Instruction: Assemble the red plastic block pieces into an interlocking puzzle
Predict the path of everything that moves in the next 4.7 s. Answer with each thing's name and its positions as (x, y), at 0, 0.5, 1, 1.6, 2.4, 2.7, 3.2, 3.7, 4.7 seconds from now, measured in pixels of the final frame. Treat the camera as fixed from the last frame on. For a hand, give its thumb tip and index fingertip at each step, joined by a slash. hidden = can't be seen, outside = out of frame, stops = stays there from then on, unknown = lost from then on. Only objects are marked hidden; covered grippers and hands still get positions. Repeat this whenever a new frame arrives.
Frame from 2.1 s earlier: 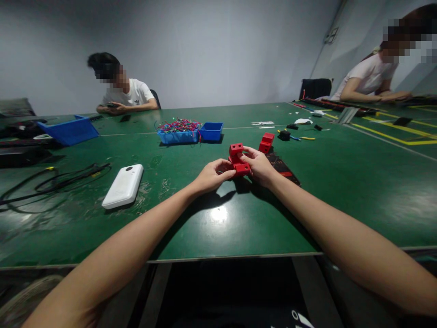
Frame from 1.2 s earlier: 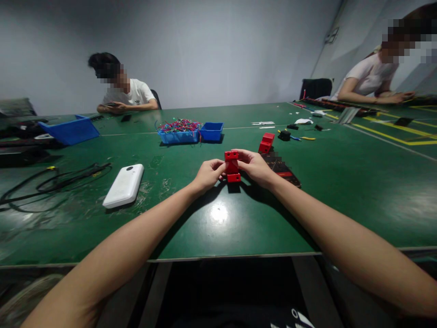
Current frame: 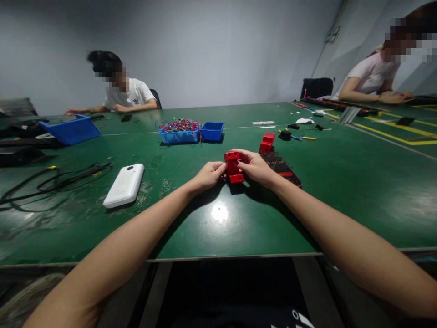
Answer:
red notched plastic block with holes: (233, 167) (233, 167) (232, 167) (233, 167) (233, 167) (233, 167) (234, 167) (234, 167) (233, 153)
left hand: (232, 164)/(230, 175) (232, 164)/(230, 175) (232, 164)/(228, 175) (233, 164)/(229, 174) (232, 164)/(230, 174) (232, 165)/(230, 174) (234, 165)/(227, 175) (233, 163)/(231, 173) (225, 154)/(223, 156)
right hand: (231, 164)/(229, 153) (231, 163)/(229, 153) (230, 163)/(229, 153) (231, 164)/(227, 154) (233, 164)/(228, 155) (233, 164)/(227, 154) (234, 167)/(228, 153) (231, 163)/(230, 157) (237, 150)/(242, 148)

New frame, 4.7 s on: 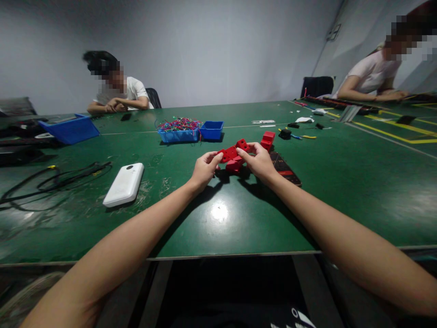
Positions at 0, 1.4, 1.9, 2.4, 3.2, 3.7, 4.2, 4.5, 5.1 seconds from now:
red notched plastic block with holes: (232, 152) (228, 153) (228, 157) (237, 165) (234, 164) (228, 154) (225, 156) (225, 158) (219, 165)
left hand: (224, 153)/(222, 155) (225, 158)/(220, 146) (228, 162)/(218, 138) (236, 175)/(236, 147) (236, 173)/(235, 157) (226, 162)/(221, 156) (225, 164)/(218, 154) (224, 165)/(218, 156) (223, 171)/(219, 159)
right hand: (236, 149)/(241, 147) (237, 165)/(232, 147) (227, 171)/(225, 153) (228, 174)/(225, 157) (232, 166)/(230, 153) (234, 161)/(237, 146) (232, 162)/(232, 150) (230, 163)/(231, 150) (224, 176)/(220, 162)

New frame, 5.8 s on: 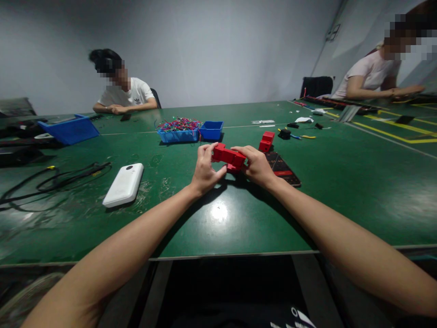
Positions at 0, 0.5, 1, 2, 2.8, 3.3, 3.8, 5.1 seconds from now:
red notched plastic block with holes: (229, 156) (233, 159) (235, 160) (238, 167) (227, 160) (232, 159) (229, 163) (228, 163)
left hand: (225, 165)/(219, 144) (229, 167)/(227, 152) (233, 169)/(232, 155) (235, 176)/(240, 160) (228, 171)/(231, 156) (235, 172)/(234, 160) (226, 162)/(225, 170) (224, 159)/(226, 170)
right hand: (235, 165)/(230, 150) (235, 166)/(236, 147) (236, 167)/(235, 150) (239, 162)/(239, 159) (230, 155)/(232, 171) (232, 155)/(236, 162) (228, 160)/(230, 166) (227, 161)/(229, 166)

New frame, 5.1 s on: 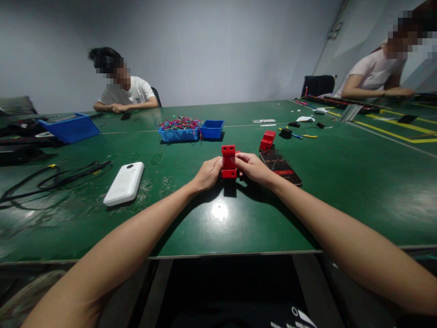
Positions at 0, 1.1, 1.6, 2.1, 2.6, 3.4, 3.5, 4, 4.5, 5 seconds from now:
red notched plastic block with holes: (229, 162) (232, 159) (233, 158) (232, 158) (225, 156) (218, 154) stops
red plastic insert block: hidden hidden hidden hidden (232, 166) (236, 162) (236, 162) (240, 158) stops
left hand: (225, 158)/(227, 169) (226, 156)/(229, 173) (238, 177)/(232, 159) (237, 171)/(227, 164) (229, 157)/(229, 164) (226, 152)/(224, 160) (226, 153)/(225, 160) (227, 155)/(226, 161) stops
right hand: (228, 160)/(230, 165) (231, 155)/(233, 163) (232, 156)/(231, 155) (233, 156)/(232, 162) (232, 157)/(227, 156) (233, 173)/(227, 164) (232, 173)/(228, 164) (234, 157)/(238, 150) (242, 147)/(241, 150) (244, 141)/(241, 154)

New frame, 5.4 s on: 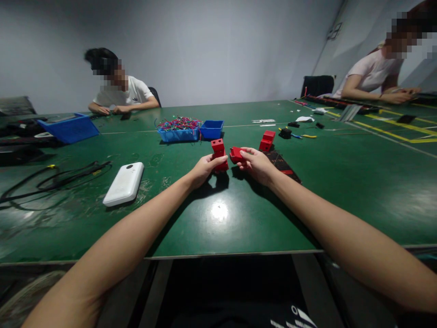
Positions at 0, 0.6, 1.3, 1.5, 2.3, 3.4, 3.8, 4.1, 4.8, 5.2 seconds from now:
red plastic insert block: (238, 155) (239, 155) (238, 153) (238, 153) (240, 151) (240, 152) (241, 156) (241, 152) (232, 155) (228, 156)
left hand: (228, 157)/(229, 160) (228, 157)/(228, 160) (228, 157)/(228, 161) (228, 158)/(228, 160) (228, 158)/(228, 161) (228, 158)/(228, 161) (229, 158)/(229, 162) (230, 158)/(228, 161) (236, 168)/(230, 157) (236, 170)/(229, 159)
right hand: (239, 152)/(240, 150) (242, 153)/(240, 148) (240, 146)/(239, 149) (237, 146)/(237, 150) (244, 148)/(239, 152) (235, 149)/(240, 152) (236, 161)/(240, 151) (234, 157)/(242, 151) (233, 153)/(233, 144) (232, 156)/(231, 143)

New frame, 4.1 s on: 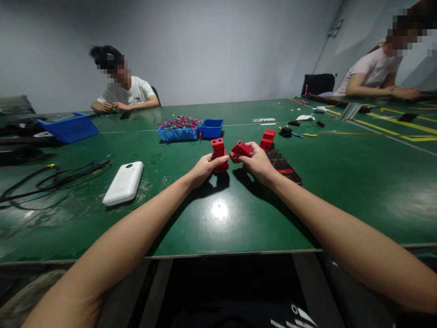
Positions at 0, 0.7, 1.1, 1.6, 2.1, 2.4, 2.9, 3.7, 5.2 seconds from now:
red plastic insert block: (240, 151) (231, 154) (228, 155) (230, 159) (229, 159) (229, 159) (229, 158) (230, 158) (233, 160)
left hand: (229, 157)/(228, 160) (235, 167)/(230, 156) (236, 169)/(228, 158) (238, 173)/(228, 161) (237, 172)/(229, 160) (236, 171)/(229, 160) (236, 170)/(229, 160) (236, 170)/(231, 160) (238, 173)/(233, 160)
right hand: (234, 156)/(242, 150) (233, 152)/(233, 143) (232, 155)/(230, 142) (229, 160)/(229, 143) (230, 157)/(232, 146) (229, 157)/(231, 146) (227, 157)/(229, 148) (230, 155)/(231, 146) (234, 167)/(234, 158)

